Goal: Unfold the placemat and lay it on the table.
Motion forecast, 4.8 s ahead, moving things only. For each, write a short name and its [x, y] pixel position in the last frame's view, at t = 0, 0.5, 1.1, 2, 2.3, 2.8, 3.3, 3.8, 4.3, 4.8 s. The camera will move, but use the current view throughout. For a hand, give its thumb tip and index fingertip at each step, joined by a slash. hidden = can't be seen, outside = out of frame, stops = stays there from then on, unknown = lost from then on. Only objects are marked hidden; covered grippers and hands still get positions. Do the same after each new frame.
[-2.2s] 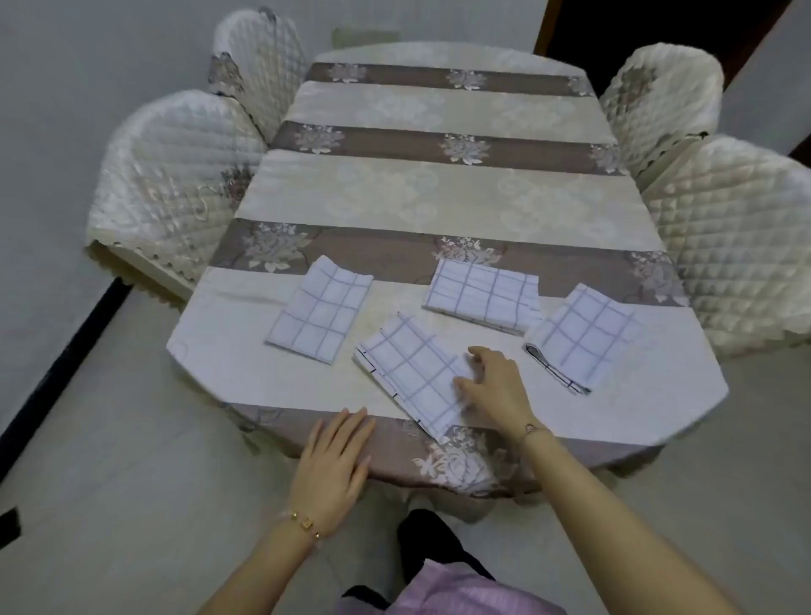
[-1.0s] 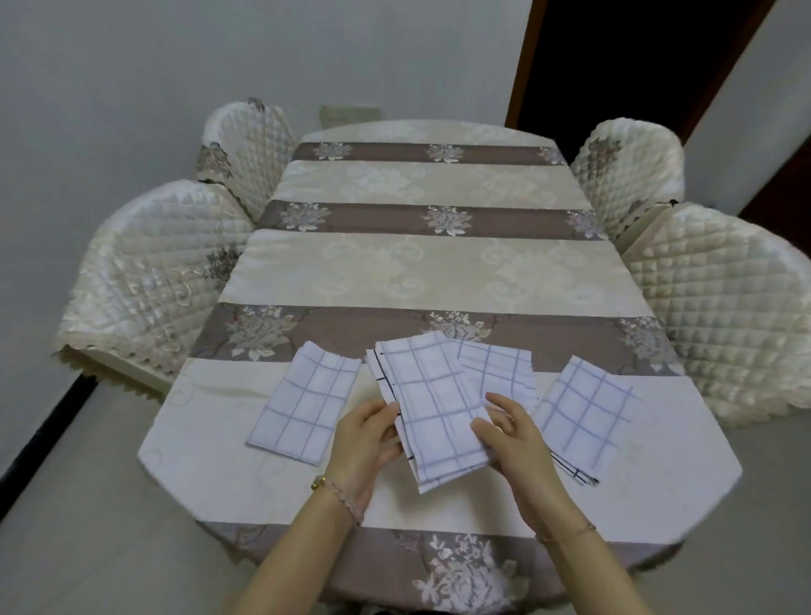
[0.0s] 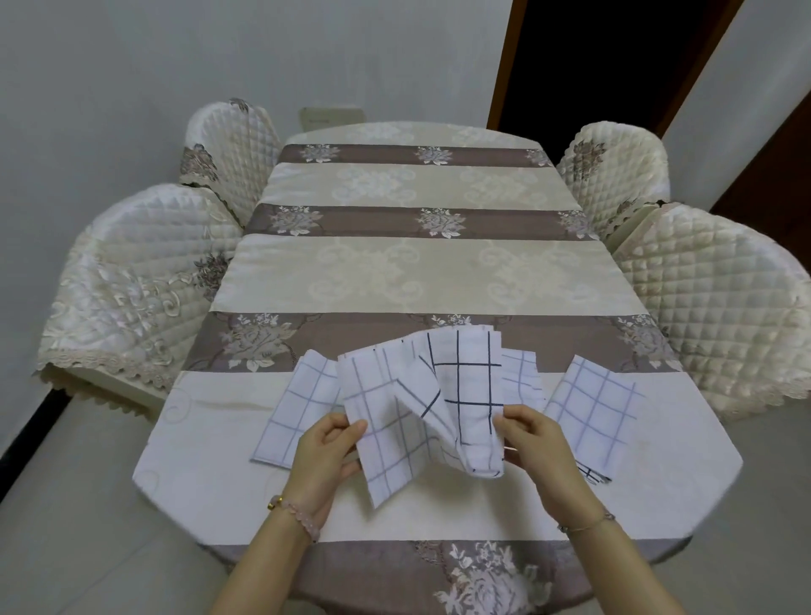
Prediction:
white grid-patterned placemat: [424, 406] [425, 449] [460, 390] [437, 422] [458, 407] [460, 420] [426, 405] [434, 439] [429, 390] [427, 407]
left hand: [365, 424]/[364, 429] [406, 441]/[390, 406] [428, 406]/[423, 416] [476, 411]/[455, 381] [448, 389]/[460, 404] [435, 387]/[447, 400] [297, 384]/[315, 386] [338, 412]/[341, 425] [393, 377]/[375, 395] [320, 423]/[301, 411]
right hand: [493, 421]/[482, 424] [493, 429]/[480, 438] [507, 389]/[493, 383] [469, 386]/[450, 395] [449, 392]/[448, 371] [449, 387]/[451, 392] [529, 392]/[524, 407] [533, 404]/[534, 385] [435, 351]/[440, 365] [532, 426]/[553, 442]

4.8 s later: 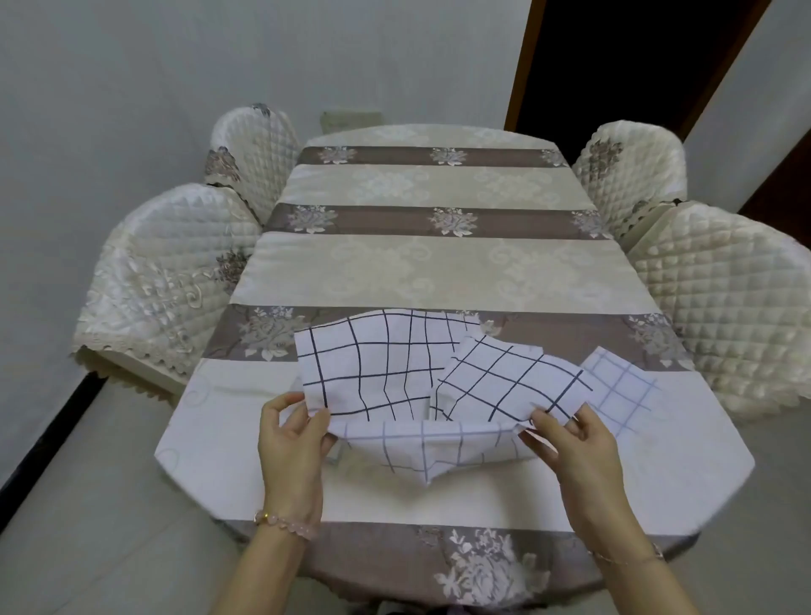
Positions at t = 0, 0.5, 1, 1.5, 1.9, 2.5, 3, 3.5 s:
white grid-patterned placemat: [428, 393] [428, 445] [435, 474] [484, 573] [488, 604] outside outside outside
left hand: [326, 405]/[309, 393] [334, 496]/[310, 513] [308, 496]/[287, 508] outside outside outside outside outside
right hand: [532, 416]/[550, 430] [535, 526]/[550, 519] [572, 528]/[588, 539] outside outside/[634, 606] outside outside outside

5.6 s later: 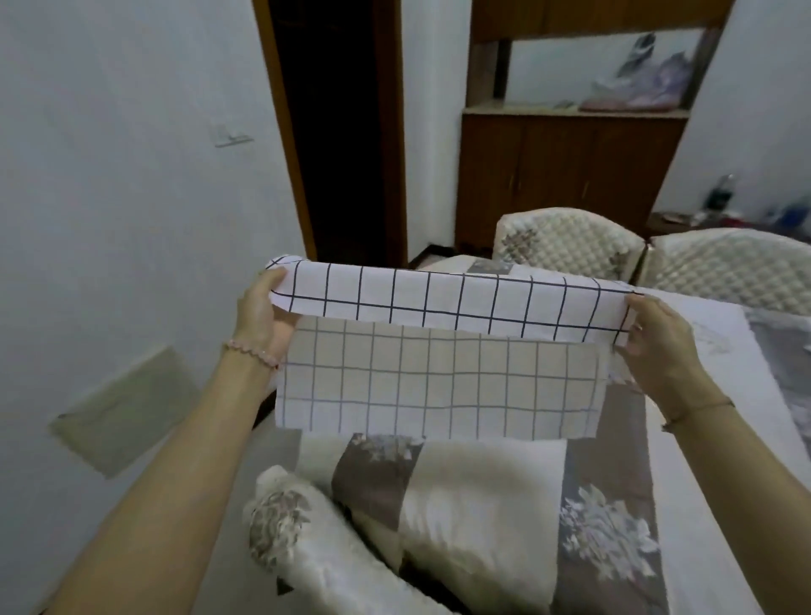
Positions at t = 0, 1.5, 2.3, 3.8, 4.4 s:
white grid-patterned placemat: [446, 353] [454, 441] [463, 435] [468, 429] [468, 429]
left hand: [287, 270]/[300, 259] [366, 384]/[367, 389] [391, 389]/[395, 373] [423, 391]/[427, 375] [413, 373]/[414, 354]
right hand: [593, 332]/[596, 304] [580, 441]/[582, 451] [587, 464]/[596, 463] [498, 455]/[498, 456] [508, 463]/[506, 444]

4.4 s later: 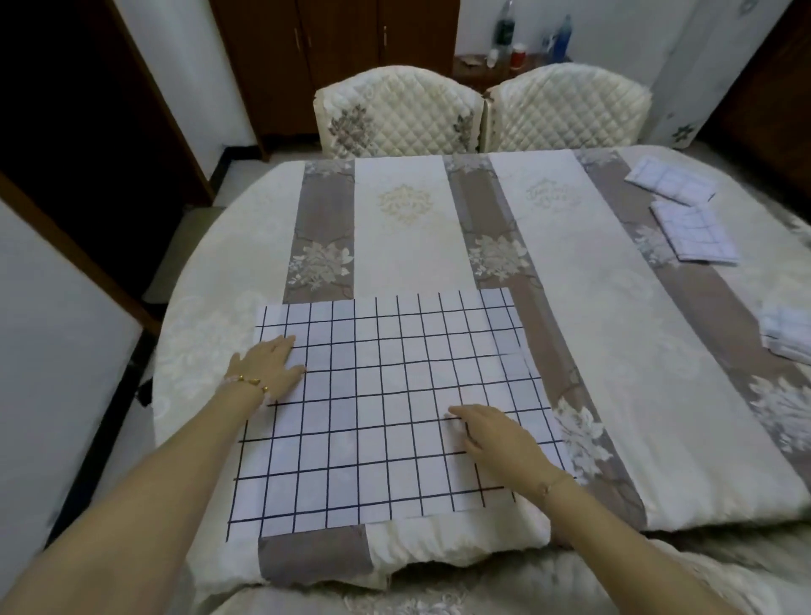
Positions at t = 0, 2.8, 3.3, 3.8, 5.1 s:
white grid-patterned placemat: [787, 332] [787, 332] [787, 332] [787, 332] outside

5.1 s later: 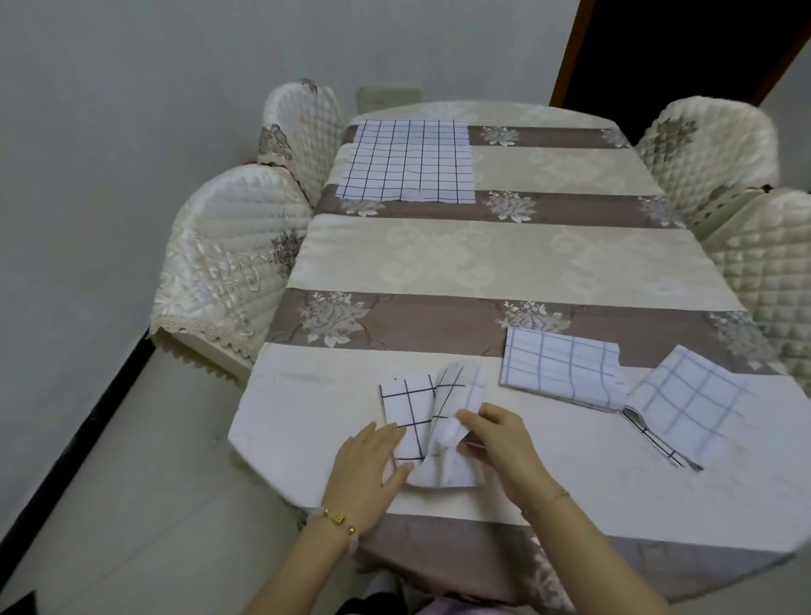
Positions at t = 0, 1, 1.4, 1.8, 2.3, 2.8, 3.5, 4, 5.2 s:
white grid-patterned placemat: [433, 425] [478, 442] [469, 407] [411, 366] [382, 327] [390, 349] [403, 366] [410, 331] [163, 321]
left hand: [418, 458]/[407, 427] [457, 445]/[449, 410] [469, 390]/[462, 394] [347, 345]/[346, 327] [341, 228]/[369, 223] [309, 225]/[320, 230] [434, 277]/[431, 277] [342, 249]/[349, 244] outside
right hand: [459, 419]/[468, 434] [523, 440]/[520, 461] [495, 392]/[474, 394] [502, 395]/[497, 393] [462, 277]/[483, 235] [456, 256]/[449, 261] [432, 285]/[420, 276] [513, 272]/[502, 270] [308, 201]/[294, 216]

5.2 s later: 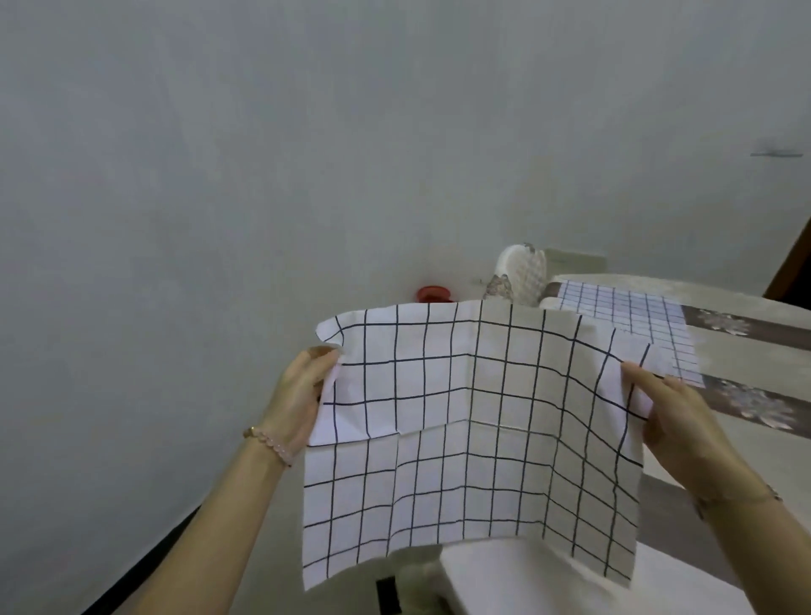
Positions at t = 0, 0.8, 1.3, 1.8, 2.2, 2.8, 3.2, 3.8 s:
white grid-patterned placemat: [471, 431] [430, 385] [507, 361] [562, 395] [577, 424] [586, 444] [586, 430] [586, 430]
left hand: [339, 355]/[344, 350] [367, 291]/[371, 284] [495, 271]/[500, 266] [604, 321]/[608, 324] [640, 369]/[646, 372] [617, 386]/[635, 390] [575, 416]/[595, 430] [577, 413]/[589, 431]
right hand: [623, 368]/[614, 378] [572, 354]/[565, 358] [643, 365]/[672, 419] [670, 505]/[662, 483] [666, 535]/[666, 526] [656, 510]/[683, 530] [575, 443]/[578, 456] [585, 454]/[585, 477]

